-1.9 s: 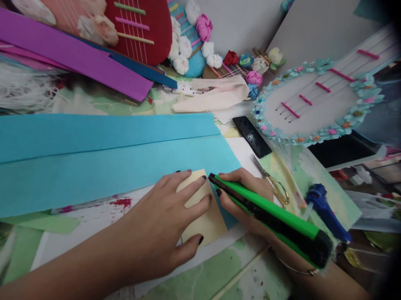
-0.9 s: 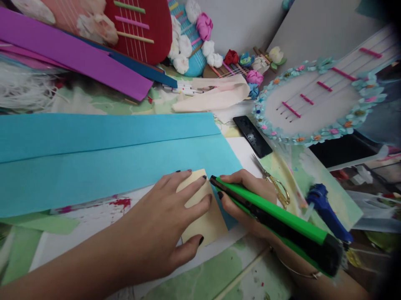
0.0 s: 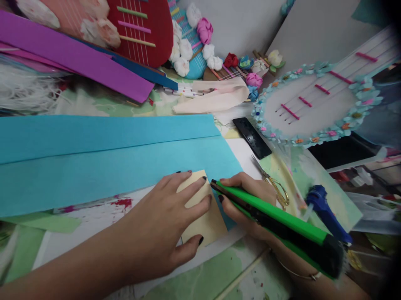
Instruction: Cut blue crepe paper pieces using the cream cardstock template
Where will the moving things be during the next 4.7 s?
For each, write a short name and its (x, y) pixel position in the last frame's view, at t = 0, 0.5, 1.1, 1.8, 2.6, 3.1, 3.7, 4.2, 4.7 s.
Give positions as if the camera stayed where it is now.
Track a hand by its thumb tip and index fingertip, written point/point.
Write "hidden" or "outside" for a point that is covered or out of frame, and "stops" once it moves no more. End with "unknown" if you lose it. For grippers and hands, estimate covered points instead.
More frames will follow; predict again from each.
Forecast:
green utility knife: (277, 226) (278, 225) (283, 231) (272, 243) (266, 253) (265, 256) (265, 259) (269, 262) (271, 265)
right hand: (227, 195)/(223, 190) (227, 196)/(225, 194) (230, 198)/(225, 196) (231, 215)/(225, 200) (233, 222)/(232, 202) (234, 222)/(230, 205) (231, 224)/(228, 204) (234, 227)/(228, 209) unknown

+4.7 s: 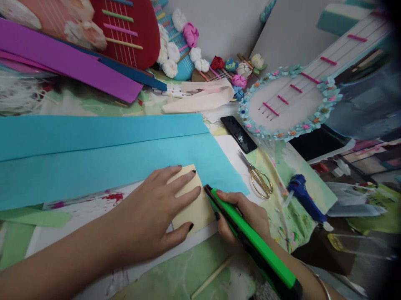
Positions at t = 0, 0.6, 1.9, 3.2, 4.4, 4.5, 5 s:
green utility knife: (253, 241) (254, 243) (252, 242) hidden (262, 258) (263, 259) (266, 263)

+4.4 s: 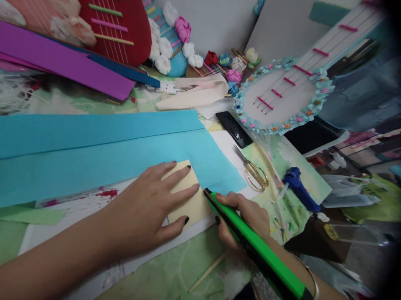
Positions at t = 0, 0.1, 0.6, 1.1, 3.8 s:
green utility knife: (256, 246) (256, 247) (258, 251) (257, 249) (256, 259)
right hand: (225, 215)/(219, 202) (226, 216)/(219, 202) (230, 220)/(221, 206) (228, 216)/(220, 202) (235, 231)/(224, 216)

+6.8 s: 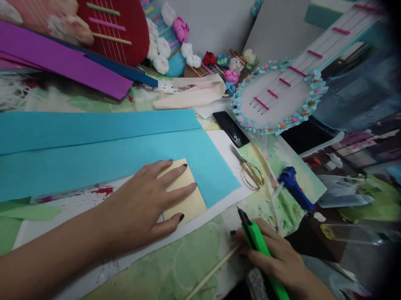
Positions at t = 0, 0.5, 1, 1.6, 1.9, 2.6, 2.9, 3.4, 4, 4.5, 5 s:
green utility knife: (261, 253) (262, 196) (262, 146) (191, 126) (190, 127) (192, 131) (192, 131) (189, 132) (190, 138) (186, 142) (187, 144)
thin wooden stick: (214, 270) (220, 200) (224, 151) (232, 156) stops
left hand: (178, 211)/(195, 188) (185, 213)/(196, 186) (184, 215)/(195, 187) (192, 224)/(196, 185) (191, 223)/(195, 186) (189, 226)/(196, 187) (189, 228)/(196, 188) (189, 227)/(196, 188) (188, 223)/(195, 186) stops

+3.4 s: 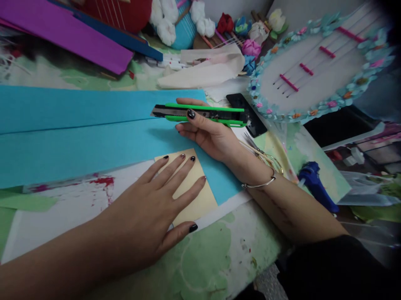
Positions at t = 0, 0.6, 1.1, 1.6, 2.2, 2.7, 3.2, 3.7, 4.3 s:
green utility knife: (200, 115) (201, 123) (197, 128) (198, 130) (199, 128) (201, 129) (203, 126) (207, 125) (210, 124)
right hand: (187, 112)/(178, 101) (182, 135)/(180, 127) (175, 143)/(173, 134) (174, 146)/(172, 137) (176, 145)/(174, 136) (178, 146)/(176, 137) (180, 146)/(178, 136) (183, 142)/(182, 133) (186, 142)/(185, 133)

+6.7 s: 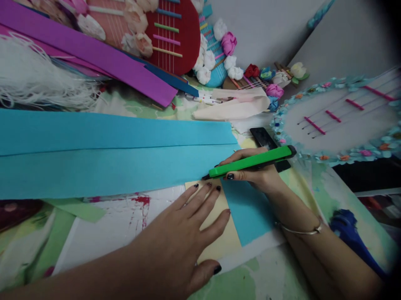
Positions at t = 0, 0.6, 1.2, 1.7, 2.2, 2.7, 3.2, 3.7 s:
green utility knife: (249, 162) (252, 161) (256, 160) (259, 158) (263, 158) stops
left hand: (224, 265)/(231, 215) (223, 265)/(231, 215) (224, 261)/(231, 214) (221, 262)/(231, 216) (220, 261)/(232, 214) (214, 260)/(231, 215) stops
right hand: (226, 178)/(223, 166) (228, 177)/(226, 164) (231, 175)/(229, 164) (233, 174)/(232, 163) (236, 173)/(236, 163) stops

